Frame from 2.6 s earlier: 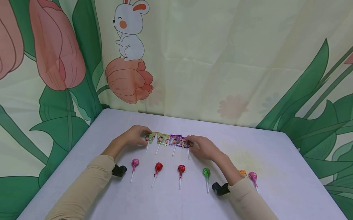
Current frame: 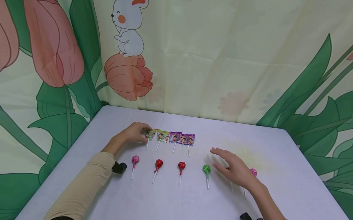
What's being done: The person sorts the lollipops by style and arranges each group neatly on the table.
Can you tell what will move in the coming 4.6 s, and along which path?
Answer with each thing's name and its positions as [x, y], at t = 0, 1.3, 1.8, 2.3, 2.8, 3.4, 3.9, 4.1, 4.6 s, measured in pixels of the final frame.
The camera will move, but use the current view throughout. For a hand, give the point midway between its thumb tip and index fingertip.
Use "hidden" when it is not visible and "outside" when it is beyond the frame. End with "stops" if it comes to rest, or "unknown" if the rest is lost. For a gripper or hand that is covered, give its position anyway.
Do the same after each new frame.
right hand: [215, 159] [232, 162] [236, 168] [242, 174] [243, 176] [242, 176] [241, 174] [242, 172] [240, 168]

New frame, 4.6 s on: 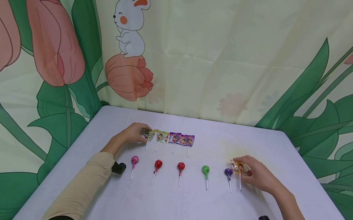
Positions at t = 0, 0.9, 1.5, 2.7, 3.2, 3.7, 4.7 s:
orange flat-wrapped lollipop: [238, 167] [229, 161] [223, 156] [214, 149] [208, 147] [204, 145] [201, 142]
right hand: [239, 169] [231, 162] [225, 157] [217, 150] [211, 147] [207, 146] [204, 144]

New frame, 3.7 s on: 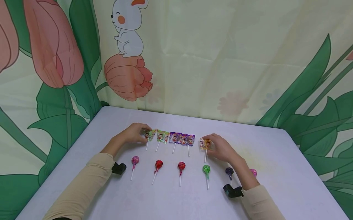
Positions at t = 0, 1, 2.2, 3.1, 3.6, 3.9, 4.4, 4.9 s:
left hand: [152, 137] [152, 137] [150, 137] [145, 145] [140, 153] [140, 157] [140, 161] [139, 163]
right hand: [208, 146] [205, 143] [201, 151] [188, 158] [175, 162] [167, 165] [159, 165] [157, 165]

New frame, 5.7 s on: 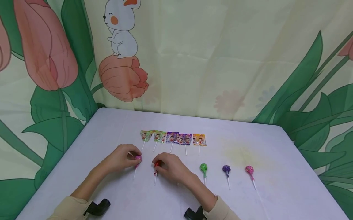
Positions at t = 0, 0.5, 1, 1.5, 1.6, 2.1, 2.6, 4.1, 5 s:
red round lollipop: [157, 165] [158, 166] [158, 165] [155, 162] [154, 160] [150, 157] stops
right hand: [156, 167] [157, 167] [157, 167] [154, 163] [153, 161] [150, 157] [150, 157] [165, 164] [176, 163]

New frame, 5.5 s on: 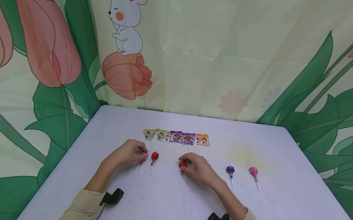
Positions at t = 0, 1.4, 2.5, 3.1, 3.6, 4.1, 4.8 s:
red round lollipop: [183, 166] [180, 165] [167, 158] stops
right hand: [182, 165] [180, 164] [167, 157] [164, 157] [165, 156] [169, 156] [175, 162]

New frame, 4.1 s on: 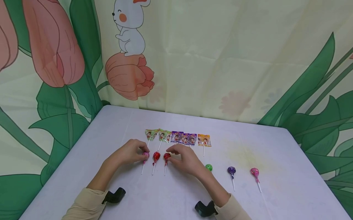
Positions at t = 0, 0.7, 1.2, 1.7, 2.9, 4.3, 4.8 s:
right hand: [170, 156] [177, 162] [183, 164] [189, 165] [206, 164] [209, 169] [208, 168]

